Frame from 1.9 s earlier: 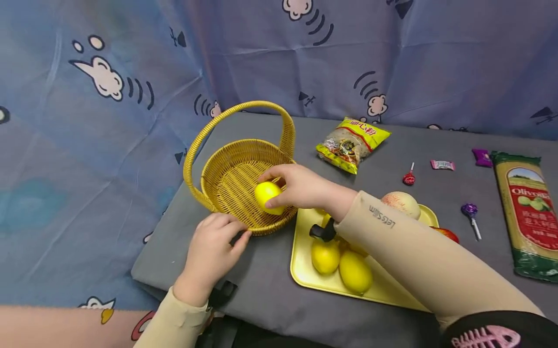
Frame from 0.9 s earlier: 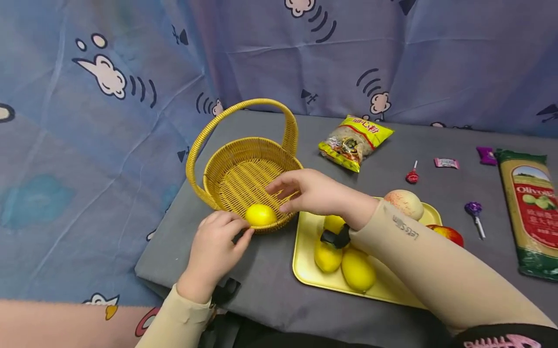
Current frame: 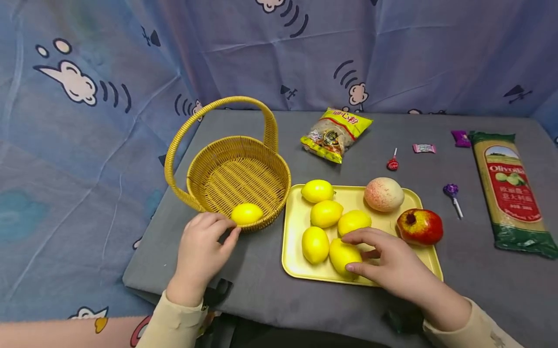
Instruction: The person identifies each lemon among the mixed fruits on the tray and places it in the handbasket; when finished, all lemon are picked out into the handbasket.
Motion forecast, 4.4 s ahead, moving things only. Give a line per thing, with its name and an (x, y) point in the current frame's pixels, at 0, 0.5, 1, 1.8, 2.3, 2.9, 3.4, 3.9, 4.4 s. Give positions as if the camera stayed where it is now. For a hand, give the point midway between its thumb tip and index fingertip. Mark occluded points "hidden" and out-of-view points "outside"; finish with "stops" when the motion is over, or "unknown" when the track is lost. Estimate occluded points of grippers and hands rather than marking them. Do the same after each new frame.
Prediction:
yellow lemon: (345, 257) (346, 261) (320, 224) (259, 195) (256, 204) (269, 187) stops
yellow lemon: (315, 245) (315, 245) (315, 245) (315, 245) (315, 245) (315, 245) (327, 240) (325, 247) (284, 206)
right hand: (350, 254) (345, 260) (322, 222) (262, 197) (261, 203) (305, 213) (331, 246) (325, 251) (289, 208)

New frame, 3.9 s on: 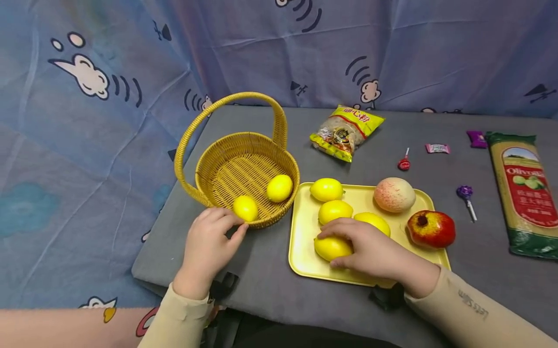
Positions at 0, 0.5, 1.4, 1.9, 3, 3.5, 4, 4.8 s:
yellow lemon: (333, 247) (293, 206) (261, 203) (264, 208) (234, 207) stops
yellow lemon: (371, 226) (371, 226) (371, 226) (371, 226) (341, 267) (335, 263) (298, 198) (264, 196)
right hand: (333, 251) (297, 207) (265, 207) (268, 202) (344, 263) (336, 260) (304, 195) (269, 199)

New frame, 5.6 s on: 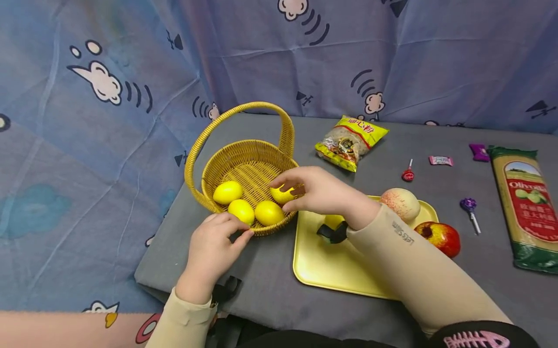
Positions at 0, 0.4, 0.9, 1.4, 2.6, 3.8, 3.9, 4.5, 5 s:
yellow lemon: (335, 221) (335, 221) (338, 224) (332, 229) (257, 192) stops
yellow lemon: (333, 199) (333, 199) (333, 199) (333, 199) (333, 199) (333, 199) (329, 198) (327, 200) (304, 173)
right hand: (287, 197) (341, 205) (344, 220) (339, 223) (263, 192) (323, 182) (331, 187) (333, 199) (315, 172)

